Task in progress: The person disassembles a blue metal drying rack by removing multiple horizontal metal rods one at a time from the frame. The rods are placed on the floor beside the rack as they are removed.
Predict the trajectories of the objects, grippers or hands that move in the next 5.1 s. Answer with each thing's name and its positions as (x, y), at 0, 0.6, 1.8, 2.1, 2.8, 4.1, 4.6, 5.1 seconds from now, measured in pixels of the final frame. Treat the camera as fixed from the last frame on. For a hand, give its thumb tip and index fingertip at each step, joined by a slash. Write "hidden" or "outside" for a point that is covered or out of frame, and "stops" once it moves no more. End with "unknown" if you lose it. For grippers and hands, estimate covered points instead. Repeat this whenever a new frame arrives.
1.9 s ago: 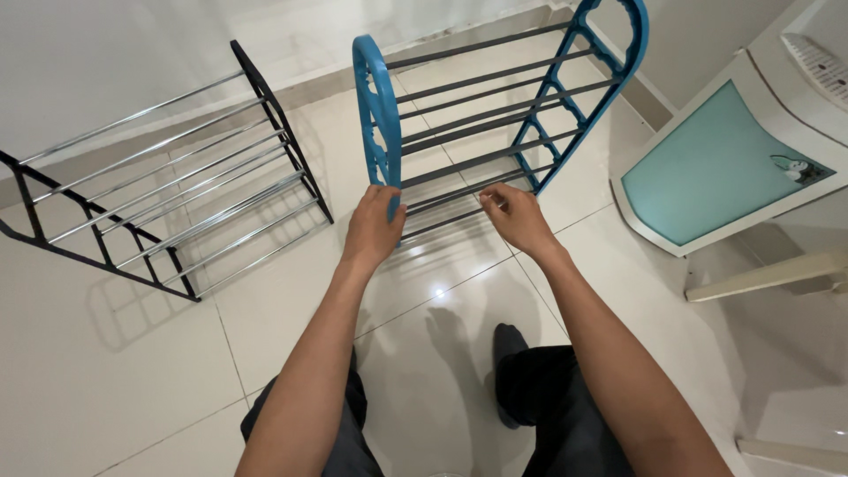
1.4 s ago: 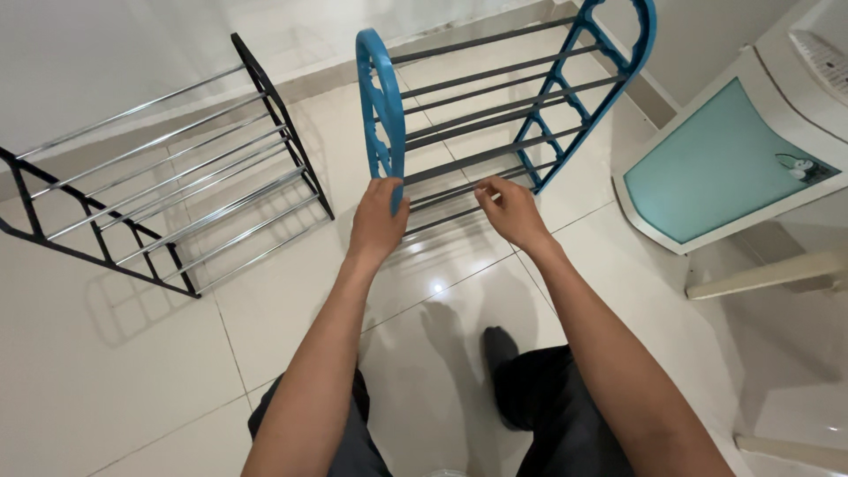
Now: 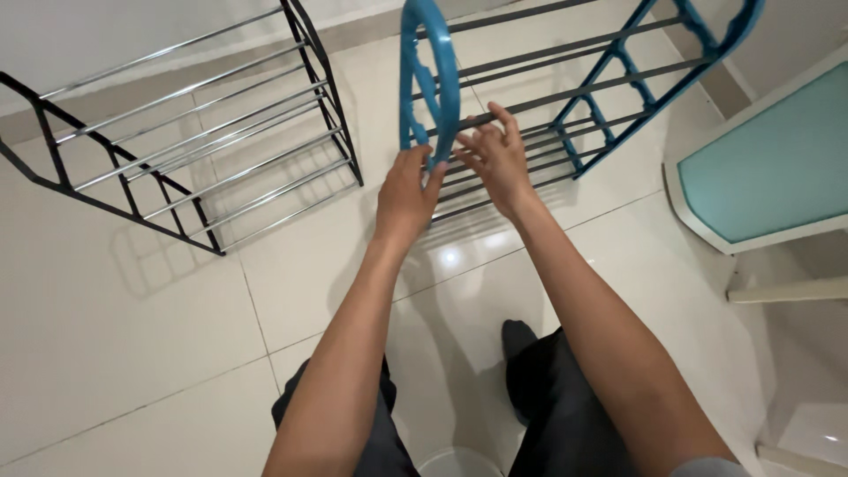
blue rack with gray rods: (550, 93) (535, 104) (554, 160) (553, 158) (546, 155) (549, 161) (543, 162) (557, 163)
dark gray metal rod: (583, 90) (560, 107) (568, 182) (567, 180) (560, 182) (563, 183) (559, 187) (566, 183)
left hand: (444, 165)/(431, 148) (430, 146)/(399, 122) (385, 155)/(388, 135) (385, 151)/(390, 136) (389, 153)/(392, 143) (388, 148)/(391, 132) (385, 145)/(392, 133) (391, 141)/(376, 108)
right hand: (481, 130)/(492, 105) (456, 173)/(450, 143) (400, 162)/(413, 157) (399, 161)/(415, 162) (399, 161)/(410, 160) (420, 162)/(439, 166) (438, 163)/(445, 158) (504, 173)/(507, 166)

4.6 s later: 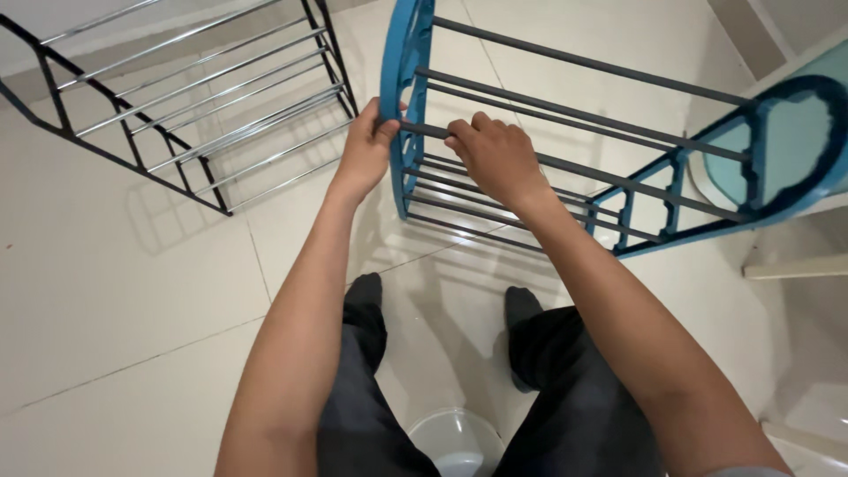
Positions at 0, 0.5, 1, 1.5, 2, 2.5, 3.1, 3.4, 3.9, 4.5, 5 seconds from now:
blue rack with gray rods: (556, 143) (571, 144) (572, 133) (568, 134) (567, 137) (569, 138) (566, 139) (566, 140) (564, 146) (562, 145) (557, 145)
dark gray metal rod: (570, 168) (577, 165) (586, 149) (591, 155) (588, 159) (589, 162) (589, 162) (588, 163) (588, 170) (582, 168) (578, 168)
left hand: (395, 121)/(402, 109) (402, 117)/(388, 84) (427, 140)/(423, 99) (420, 139)/(406, 96) (403, 139)/(417, 114) (406, 138)/(417, 126) (407, 138)/(415, 118) (408, 139)/(415, 125) (408, 141)/(417, 127) (404, 139)/(414, 126) (402, 140)/(409, 129)
right hand: (447, 141)/(455, 136) (515, 153)/(520, 146) (540, 146)/(535, 138) (464, 145)/(480, 145) (458, 146)/(472, 146) (443, 146)/(456, 144) (444, 144)/(452, 144) (446, 146)/(445, 143) (446, 150)/(452, 152) (439, 149)/(443, 144) (438, 149)/(447, 144)

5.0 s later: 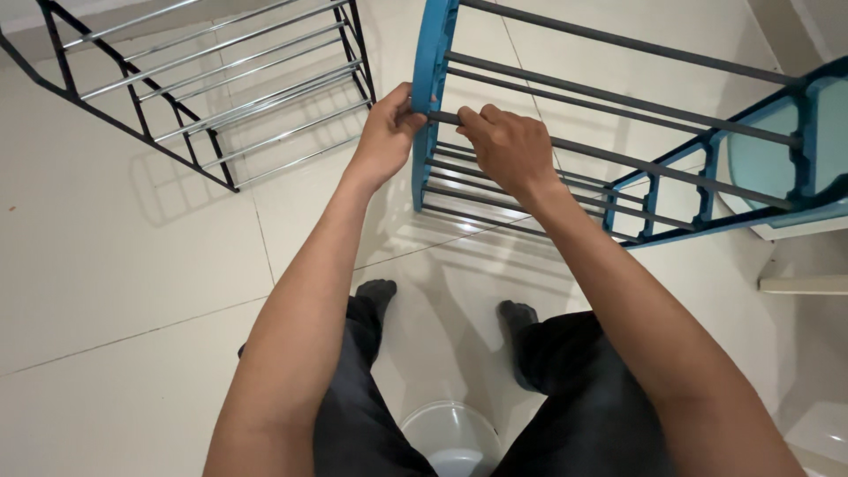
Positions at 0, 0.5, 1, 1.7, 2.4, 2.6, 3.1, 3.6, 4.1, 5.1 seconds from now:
left hand: (421, 116)/(430, 104) (423, 116)/(434, 105) (433, 109)/(433, 95) (430, 115)/(426, 81) (432, 120)/(436, 111) (432, 119)/(436, 109) (430, 121)/(438, 107) (431, 92)/(410, 60) (409, 82)/(426, 92) (408, 82)/(426, 102)
right hand: (458, 127)/(469, 123) (462, 126)/(466, 129) (459, 126)/(468, 125) (450, 125)/(467, 129) (453, 127)/(467, 137) (451, 128)/(467, 131) (455, 132)/(469, 141) (443, 129)/(454, 132) (431, 130)/(442, 135) (433, 144)/(480, 153)

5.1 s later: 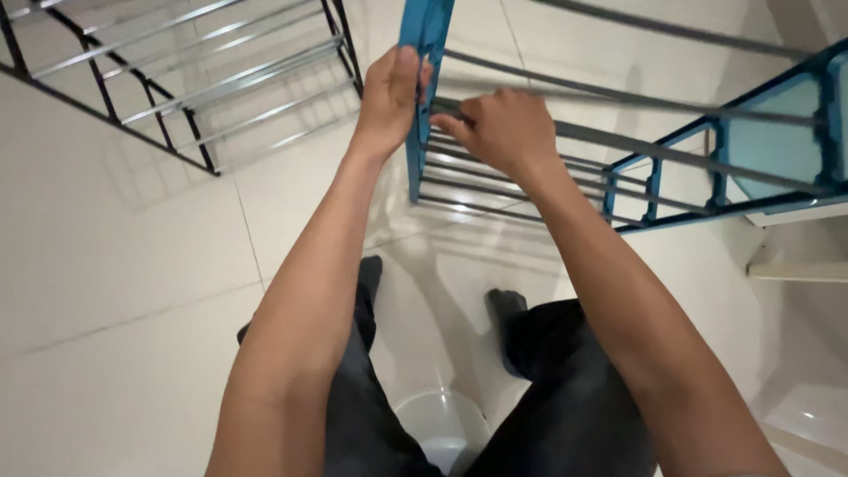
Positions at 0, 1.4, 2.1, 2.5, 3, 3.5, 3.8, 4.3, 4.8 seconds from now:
blue rack with gray rods: (590, 114) (583, 113) (587, 111) (586, 110) (600, 115) (601, 120) (598, 121) (589, 126) (567, 115)
dark gray metal rod: (620, 144) (619, 142) (620, 139) (620, 136) (627, 142) (628, 137) (619, 140) (610, 138) (583, 133)
left hand: (407, 53)/(424, 76) (435, 77)/(434, 55) (422, 106)/(420, 66) (422, 108)/(417, 57) (432, 148)/(400, 131) (455, 121)/(442, 123) (452, 101)/(450, 110) (440, 98)/(440, 102) (465, 134)/(459, 129)
right hand: (430, 122)/(479, 134) (443, 124)/(474, 123) (447, 127)/(466, 94) (474, 132)/(473, 105) (521, 136)/(521, 118) (622, 155)/(633, 134) (696, 171)/(707, 156) (814, 177)/(846, 173) (795, 153)/(810, 146)

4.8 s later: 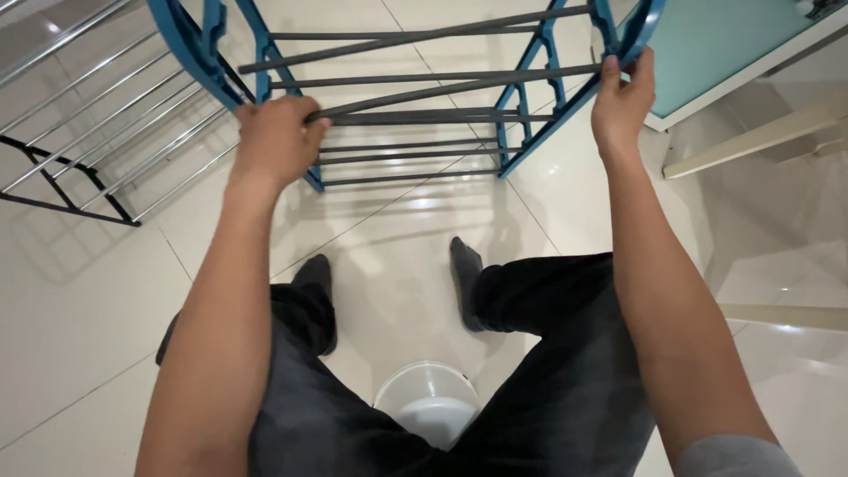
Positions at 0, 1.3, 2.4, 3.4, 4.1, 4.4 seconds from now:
blue rack with gray rods: (413, 80) (342, 92) (353, 87) (347, 87) (355, 82) (355, 87)
dark gray metal rod: (431, 91) (321, 128) (320, 118) (308, 131) (304, 119) (315, 138)
left hand: (323, 124)/(318, 121) (493, 81)/(482, 85) (496, 69)/(481, 71) (506, 66)/(479, 81) (503, 63)/(489, 66) (502, 57)/(473, 89)
right hand: (612, 58)/(622, 49) (528, 77)/(531, 40) (521, 69)/(524, 42) (511, 62)/(523, 50) (518, 62)/(525, 40) (512, 64)/(525, 48)

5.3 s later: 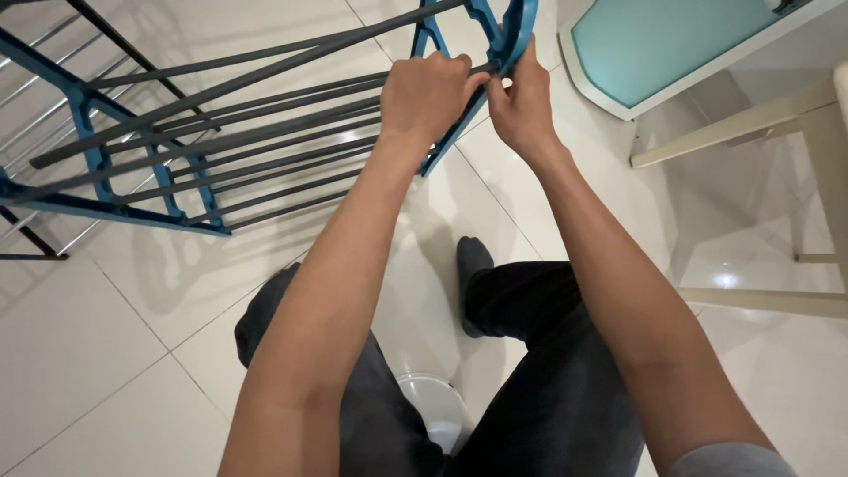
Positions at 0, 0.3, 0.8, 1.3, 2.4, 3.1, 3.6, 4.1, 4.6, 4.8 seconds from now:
dark gray metal rod: (254, 134) (251, 136) (265, 150) (245, 138) (370, 125) (353, 61) (455, 16) (636, 39) (566, 124) (540, 139)
left hand: (487, 76)/(455, 78) (486, 76)/(454, 80) (470, 79)/(448, 82) (444, 72)/(449, 59) (476, 50)/(460, 50) outside (465, 7)/outside (576, 77)/(570, 67) (538, 153)/(530, 146) (503, 152)/(495, 150)
right hand: (493, 71)/(501, 36) (497, 69)/(503, 26) (491, 69)/(504, 38) (494, 67)/(507, 25) (513, 93)/(552, 57) (449, 183)/(444, 177) (542, 154)/(542, 150) (589, 137)/(593, 137) (561, 183)/(564, 185) (556, 197)/(561, 196)

